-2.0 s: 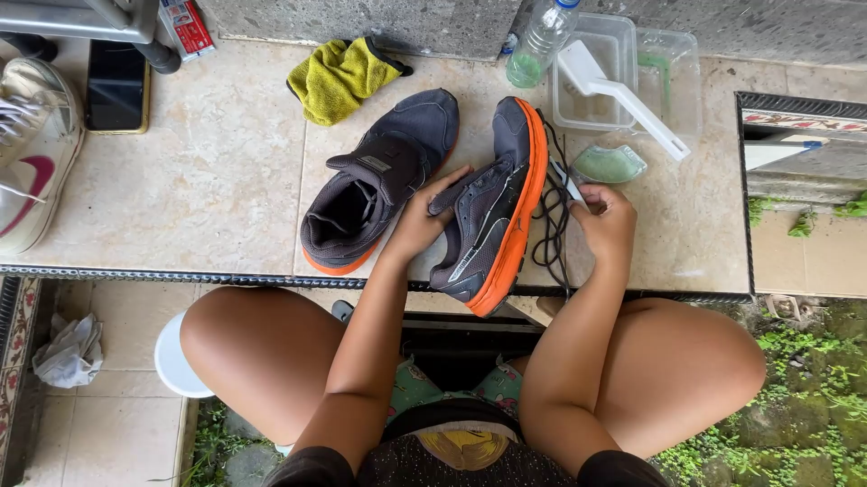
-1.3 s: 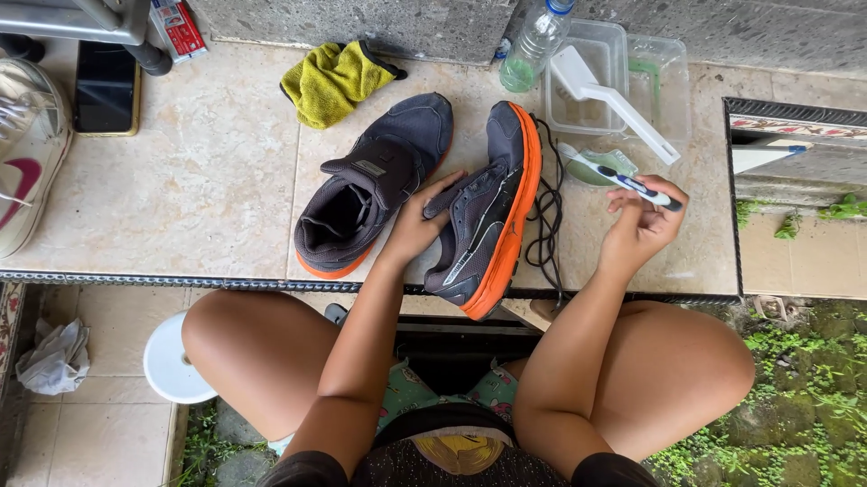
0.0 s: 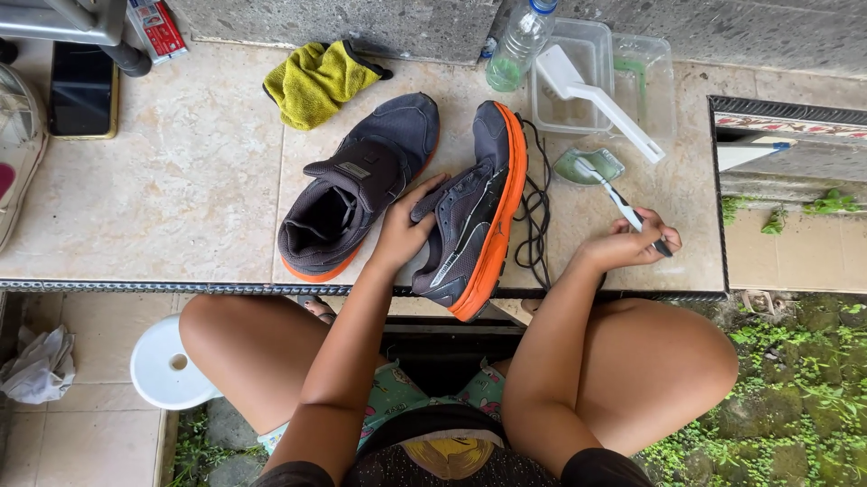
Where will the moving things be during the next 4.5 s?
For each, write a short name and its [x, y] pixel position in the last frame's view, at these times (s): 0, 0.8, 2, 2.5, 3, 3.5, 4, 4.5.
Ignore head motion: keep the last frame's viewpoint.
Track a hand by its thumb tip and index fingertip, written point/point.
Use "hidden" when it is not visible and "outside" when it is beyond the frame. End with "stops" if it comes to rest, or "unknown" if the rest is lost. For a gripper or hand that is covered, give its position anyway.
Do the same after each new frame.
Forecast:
black and white toothbrush: [623, 206] [633, 209] [633, 205] [640, 205] [629, 201] [566, 209] [557, 205] [555, 217]
gray sneaker with orange sole: [477, 214] [476, 213] [476, 214] [476, 214] [475, 214] [456, 207] stops
left hand: [429, 216]/[446, 173] [427, 217]/[446, 172] [428, 218]/[446, 174] [427, 217]/[446, 174] [421, 211]/[436, 170] [399, 205]/[405, 175] stops
right hand: [653, 223]/[667, 229] [661, 235]/[668, 239] [663, 232]/[660, 230] [669, 236]/[665, 233] [673, 223]/[665, 221] [613, 193]/[598, 206] [607, 187]/[587, 202] [606, 191]/[584, 207]

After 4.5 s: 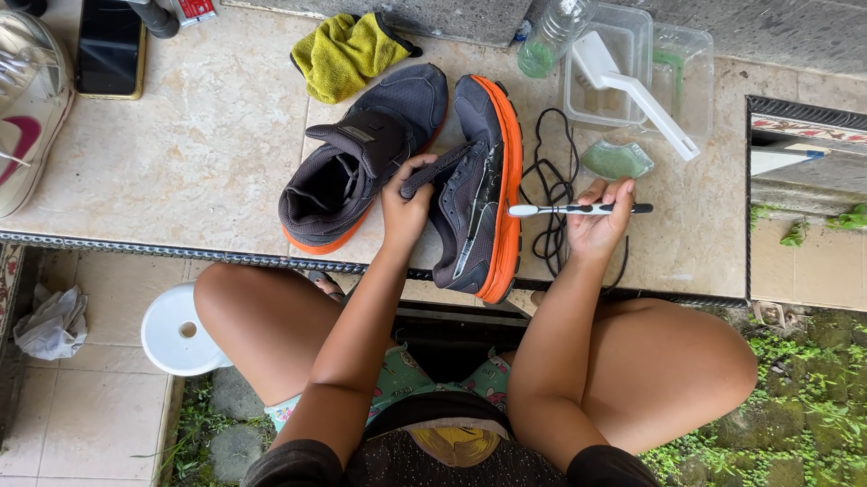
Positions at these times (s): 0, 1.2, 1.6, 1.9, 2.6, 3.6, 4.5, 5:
right hand: [636, 185]/[611, 201] [631, 183]/[606, 197] [629, 183]/[605, 193] [628, 181]/[606, 189] [623, 182]/[611, 181] [620, 184]/[607, 184] [629, 182]/[613, 180] [629, 183]/[614, 183]

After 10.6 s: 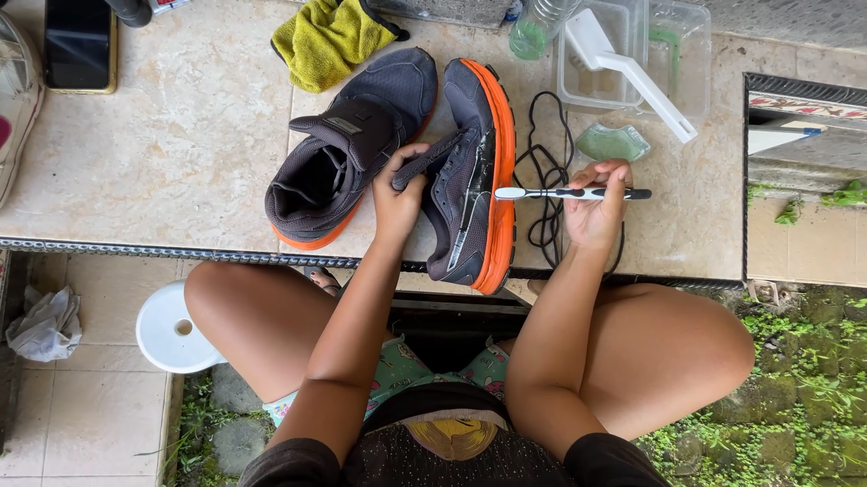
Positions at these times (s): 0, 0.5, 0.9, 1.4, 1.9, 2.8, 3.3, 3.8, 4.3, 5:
black and white toothbrush: [573, 193] [571, 194] [568, 193] [568, 190] [570, 195] [564, 205] [565, 202] [561, 210] [561, 213] [586, 217]
right hand: [625, 171]/[604, 170] [628, 173]/[601, 170] [624, 172]/[598, 171] [624, 170]/[599, 169] [623, 168]/[598, 172] [610, 176]/[588, 186] [610, 171]/[588, 181] [599, 178]/[580, 199] [596, 177]/[582, 201] [622, 181]/[606, 207]

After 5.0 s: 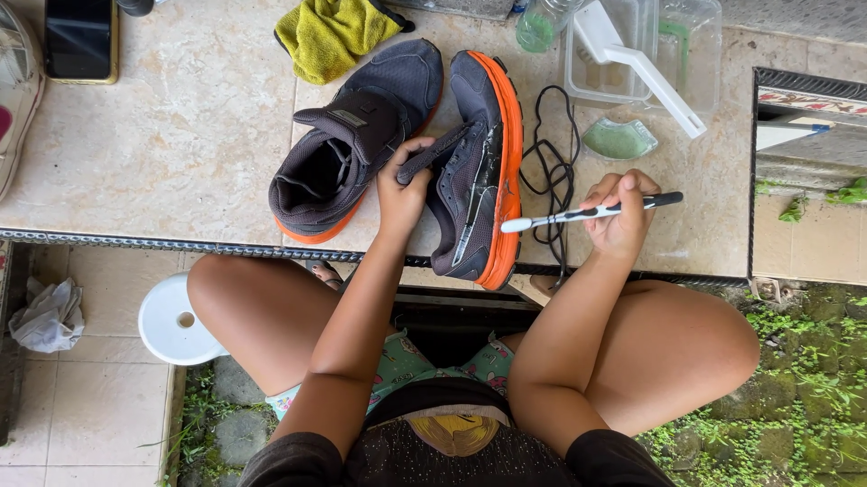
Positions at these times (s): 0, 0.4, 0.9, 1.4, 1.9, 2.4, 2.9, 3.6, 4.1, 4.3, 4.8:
black and white toothbrush: [592, 212] [594, 208] [600, 218] [604, 211] [651, 184] [648, 186] [616, 191] [589, 180] [596, 191] [589, 190] [584, 190]
right hand: [630, 177]/[613, 203] [635, 172]/[617, 199] [638, 180]/[622, 210] [647, 175]/[627, 203] [692, 190]/[666, 200] [684, 189]/[662, 192] [677, 175]/[644, 194] [651, 163]/[619, 180] [661, 172]/[627, 186] [651, 169]/[620, 182] [648, 172]/[613, 180]

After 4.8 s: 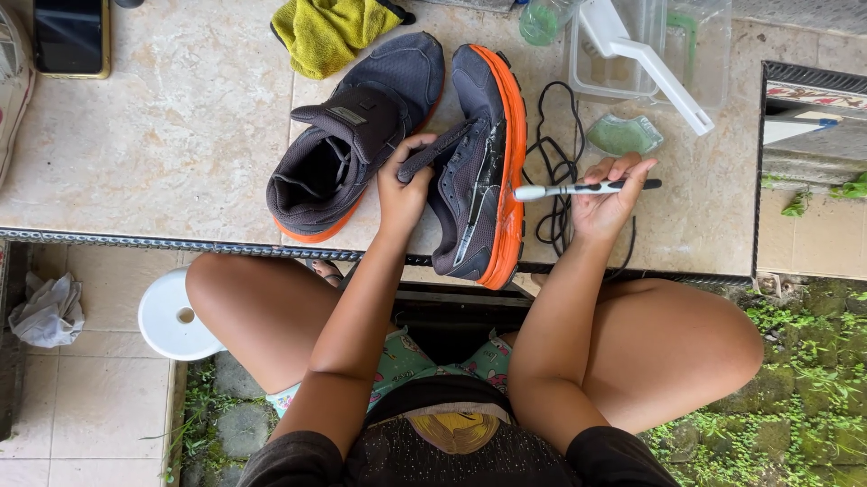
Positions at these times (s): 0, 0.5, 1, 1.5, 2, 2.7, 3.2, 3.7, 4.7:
black and white toothbrush: [588, 188] [583, 187] [581, 171] [579, 180] [575, 189] [574, 188] [579, 181] [583, 186] [586, 189]
right hand: [654, 169]/[618, 178] [643, 159]/[613, 175] [634, 155]/[610, 169] [635, 160]/[607, 178] [633, 164]/[598, 182] [632, 162]/[596, 179] [635, 159]/[607, 177] [642, 158]/[615, 165] [643, 156]/[615, 162]

